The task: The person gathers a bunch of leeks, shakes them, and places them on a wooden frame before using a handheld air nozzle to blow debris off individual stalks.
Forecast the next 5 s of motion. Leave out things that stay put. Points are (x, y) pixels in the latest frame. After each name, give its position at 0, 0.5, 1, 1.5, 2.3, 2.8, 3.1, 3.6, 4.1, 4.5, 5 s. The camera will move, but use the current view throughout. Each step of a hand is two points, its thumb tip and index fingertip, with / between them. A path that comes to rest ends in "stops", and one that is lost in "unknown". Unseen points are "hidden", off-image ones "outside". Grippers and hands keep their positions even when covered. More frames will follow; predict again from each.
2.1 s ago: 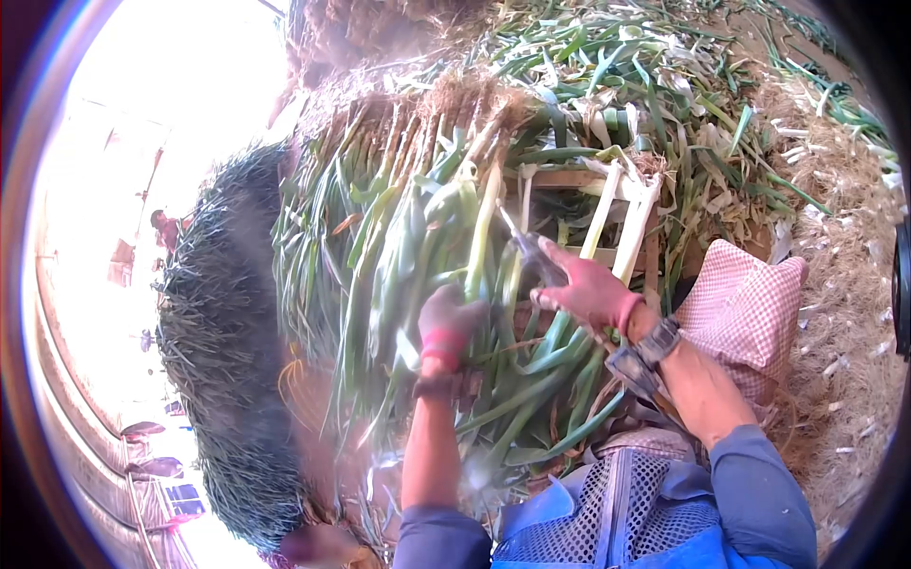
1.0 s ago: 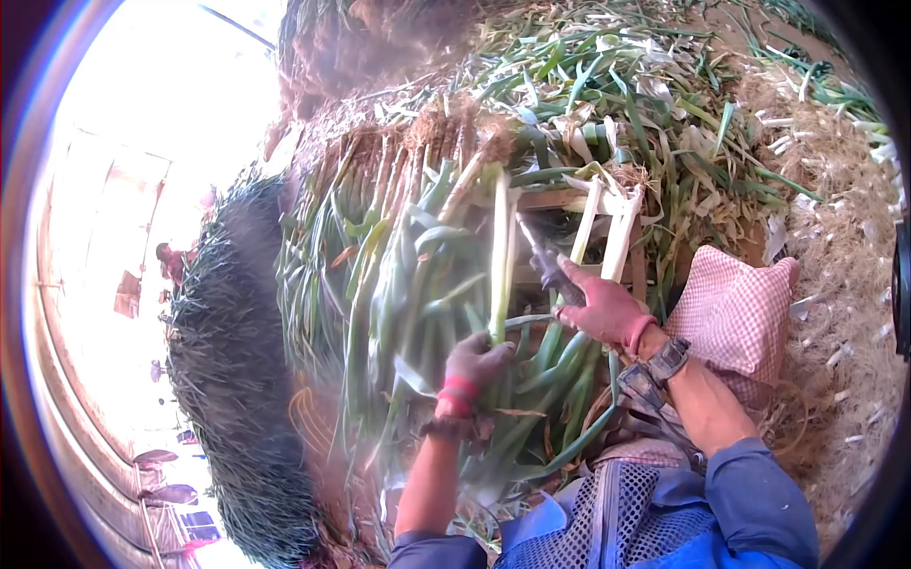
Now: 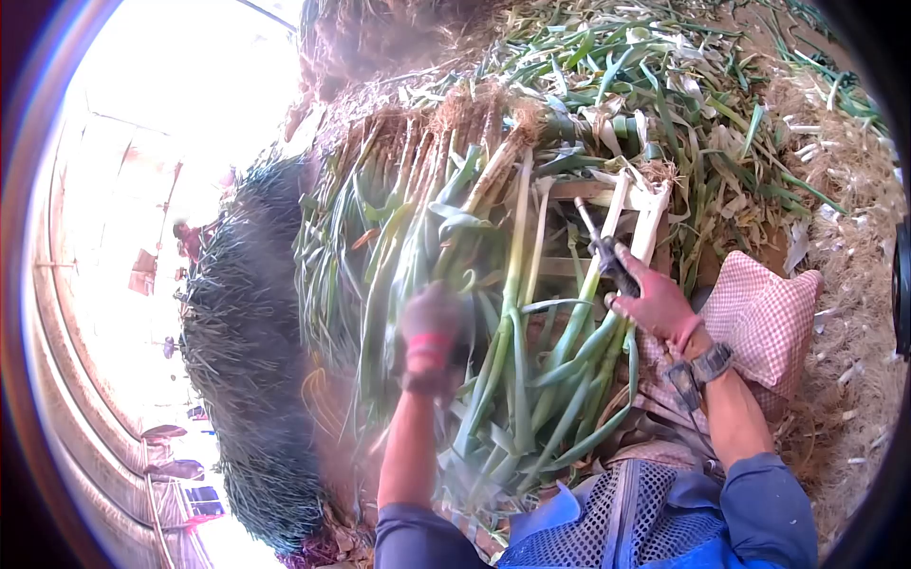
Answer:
handheld air nozzle: (612, 265) (533, 307) (518, 298) (532, 248) (622, 260) (581, 330) (593, 307) (588, 312) (588, 315) (561, 331) (536, 342)
long leek: (458, 235) (453, 270) (464, 283) (481, 297) (596, 327) (581, 297) stops
thick leek: hidden hidden hidden hidden (425, 234) (419, 241) (435, 265) (454, 255) (464, 265) (472, 280) (473, 287)
left hand: (461, 293)/(450, 285) (445, 292)/(435, 292) (470, 306)/(451, 293) (487, 323)/(471, 313) (602, 390)/(578, 373) (434, 270)/(411, 264) (461, 324)/(431, 307) (461, 274)/(446, 284) (481, 301)/(457, 294) (493, 308)/(474, 298) (495, 310)/(475, 299)
right hand: (611, 300)/(620, 247) (544, 351)/(544, 290) (525, 333)/(530, 276) (533, 281)/(545, 230) (623, 291)/(632, 235) (595, 371)/(592, 305) (598, 347)/(604, 285) (593, 353)/(596, 291) (598, 359)/(598, 295) (577, 368)/(575, 303) (545, 374)/(541, 313)

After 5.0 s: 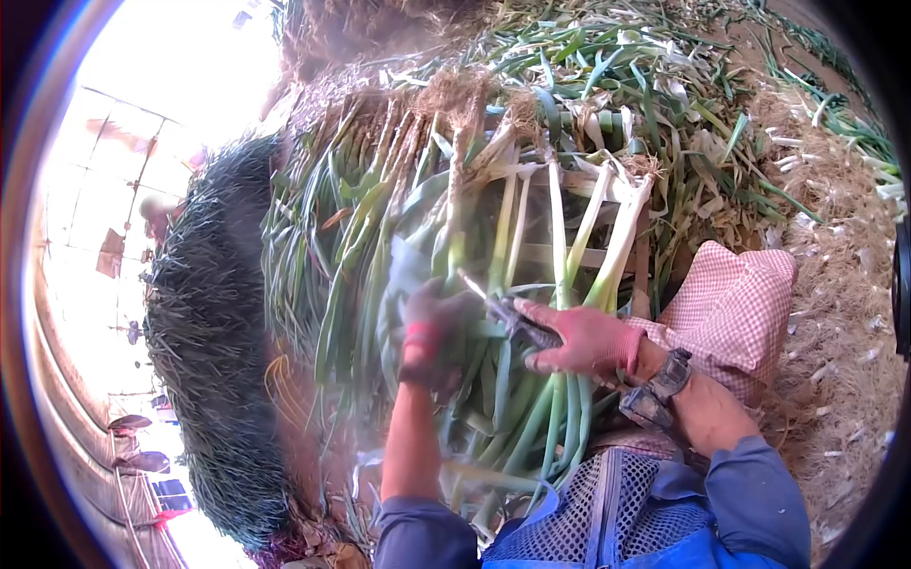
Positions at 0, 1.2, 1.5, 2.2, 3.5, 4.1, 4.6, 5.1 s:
handheld air nozzle: (520, 321) (524, 319) (558, 333) (593, 271) (532, 316) (528, 285) (530, 263) (538, 302)
thick leek: (455, 263) (456, 279) (481, 302) (598, 283) stops
leafy leek: hidden hidden hidden (426, 199) (437, 262) (459, 274) (469, 276) (472, 277)
left hand: (474, 290)/(453, 279) (467, 303)/(454, 297) (485, 319)/(471, 317) (434, 237)/(417, 226) (469, 284)/(439, 264) (466, 296)/(449, 278) (471, 303)/(463, 297) (475, 305)/(459, 296)
right hand: (530, 354)/(524, 293) (545, 350)/(536, 288) (577, 367)/(564, 301) (603, 313)/(599, 252) (550, 344)/(538, 284) (540, 315)/(535, 261) (540, 298)/(544, 248) (553, 333)/(549, 269)

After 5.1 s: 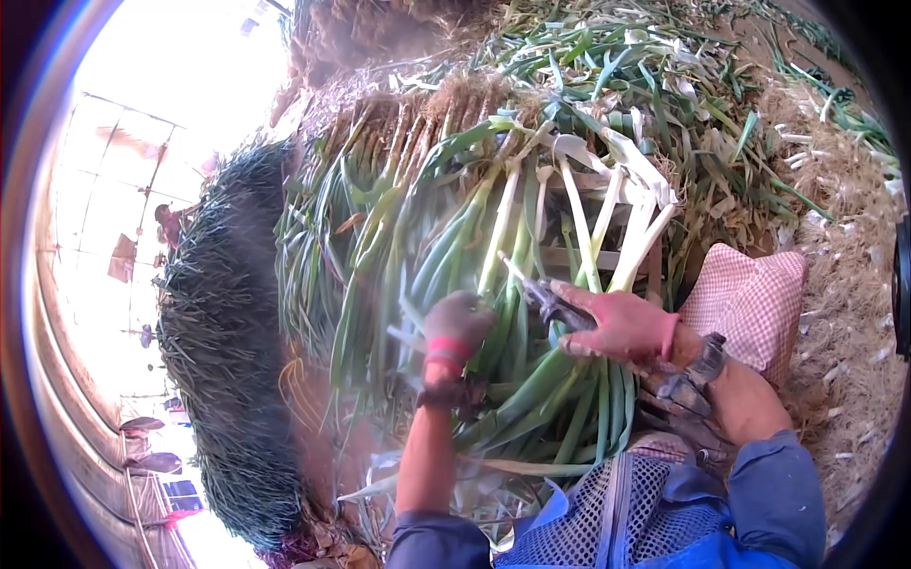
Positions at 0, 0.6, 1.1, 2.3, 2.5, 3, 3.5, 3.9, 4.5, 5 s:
handheld air nozzle: (552, 306) (541, 214) (586, 257) (533, 264) (527, 265) (531, 209) (538, 215) (576, 290) (598, 275) (570, 300)
leafy leek: (487, 282) (498, 282) (530, 309) (530, 259) stops
large leek: hidden hidden (476, 220) (474, 221) (478, 223) (479, 230) (489, 264) (493, 231) (599, 274) (551, 209)
left hand: (489, 309)/(474, 300) (497, 311)/(479, 302) (528, 352)/(509, 341) (477, 262)/(463, 256) (476, 261)/(461, 257) (471, 290)/(462, 283) (474, 323)/(466, 315) (466, 288)/(463, 279) (572, 341)/(563, 330) (459, 252)/(450, 255)
right hand: (567, 336)/(563, 272) (544, 235)/(550, 196) (591, 289)/(593, 235) (546, 295)/(544, 245) (536, 288)/(535, 240) (538, 232)/(543, 189) (541, 239)/(549, 201) (588, 333)/(580, 268) (612, 316)/(607, 254) (589, 335)/(577, 274)

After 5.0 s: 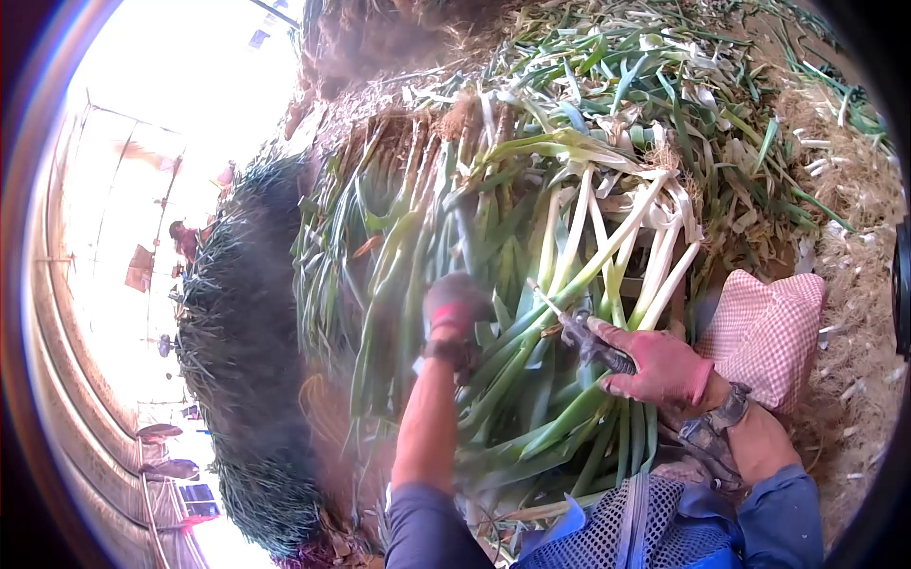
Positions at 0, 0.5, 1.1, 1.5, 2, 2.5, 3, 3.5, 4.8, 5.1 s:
handheld air nozzle: (591, 343) (591, 320) (557, 320) (530, 295) (511, 248) (515, 259) (512, 242) (527, 319) (534, 350) (527, 347)
leek with roots: (467, 249) (468, 266) (479, 251) (475, 268) (474, 271) (472, 278) (480, 297) (522, 294) (506, 305) (506, 305)
thin leek: hidden hidden hidden hidden hidden hidden hidden (468, 234) (465, 293) (463, 297)
left hand: (478, 285)/(469, 287) (489, 327)/(474, 329) (491, 279)/(479, 269) (488, 291)/(476, 284) (489, 291)/(477, 287) (486, 299)/(481, 290) (490, 324)/(481, 309) (515, 340)/(514, 325) (483, 325)/(465, 313) (483, 327)/(470, 319)
right hand: (609, 379)/(599, 315) (598, 360)/(594, 295) (570, 350)/(565, 292) (544, 333)/(539, 279) (519, 274)/(521, 228) (527, 287)/(524, 242) (522, 270)/(524, 221) (548, 345)/(536, 294) (546, 375)/(537, 318) (538, 374)/(532, 324)

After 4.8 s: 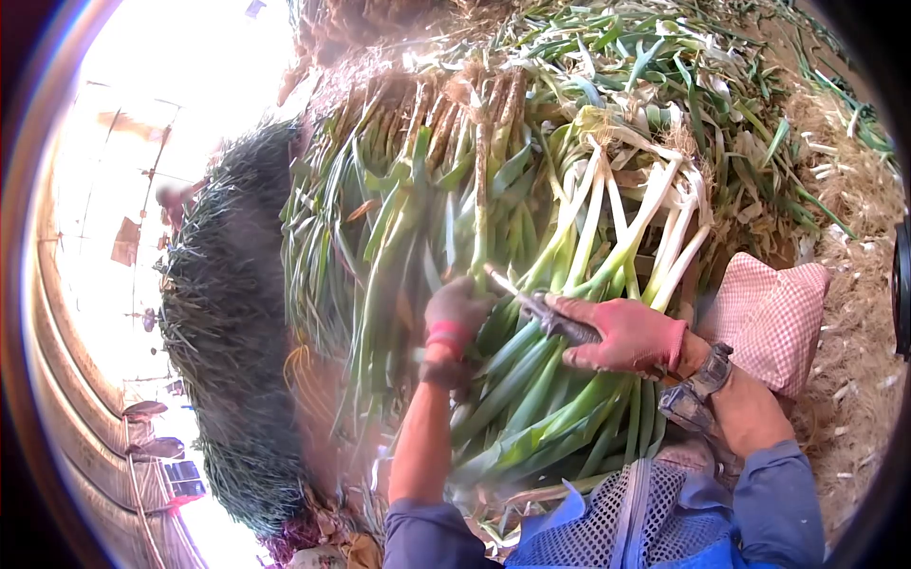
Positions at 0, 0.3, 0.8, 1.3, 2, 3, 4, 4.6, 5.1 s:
handheld air nozzle: (555, 320) (547, 318) (508, 208) (530, 244) (585, 304) (586, 257) (530, 239) (528, 129) (545, 148)
thin leek: (480, 256) (477, 260) (480, 269) (487, 272) (597, 334) (590, 272) stops
thick leek with roots: hidden hidden hidden hidden (473, 183) (482, 185) (486, 178) (490, 170) (502, 167)
left hand: (491, 294)/(471, 280) (490, 296)/(476, 287) (490, 299)/(478, 290) (499, 306)/(487, 303) (569, 379)/(567, 369) (475, 198)/(462, 196) (484, 212)/(479, 210) (506, 206)/(481, 204) (509, 210)/(486, 206)
right hand: (569, 348)/(557, 287) (560, 347)/(550, 293) (521, 235)/(520, 188) (541, 277)/(537, 224) (604, 336)/(593, 265) (597, 289)/(593, 231) (541, 259)/(540, 212) (527, 142)/(536, 112) (548, 168)/(550, 137)

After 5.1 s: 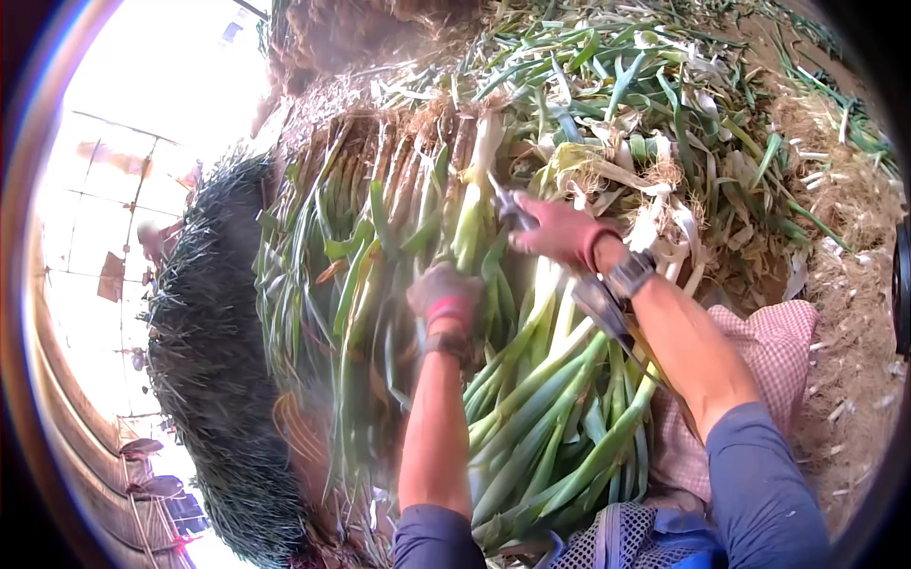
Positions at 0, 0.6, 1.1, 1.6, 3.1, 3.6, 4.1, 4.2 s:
handheld air nozzle: (514, 212) (571, 330) (576, 327) (533, 302) (573, 336) (646, 348) (644, 337) (635, 352)
thick leek with roots: (464, 249) (482, 305) (460, 268) (442, 279) (501, 308) (535, 301) (540, 287) (538, 285)
left hand: (478, 281)/(453, 276) (493, 315)/(470, 319) (465, 278)/(451, 286) (453, 284)/(447, 291) (489, 303)/(478, 313) (527, 301)/(513, 304) (533, 301)/(531, 307) (530, 308)/(528, 306)
right hand: (517, 239)/(520, 195) (581, 371)/(583, 304) (587, 367)/(580, 305) (553, 342)/(537, 292) (597, 369)/(568, 318) (651, 389)/(646, 321) (652, 380)/(646, 313) (650, 391)/(639, 323)

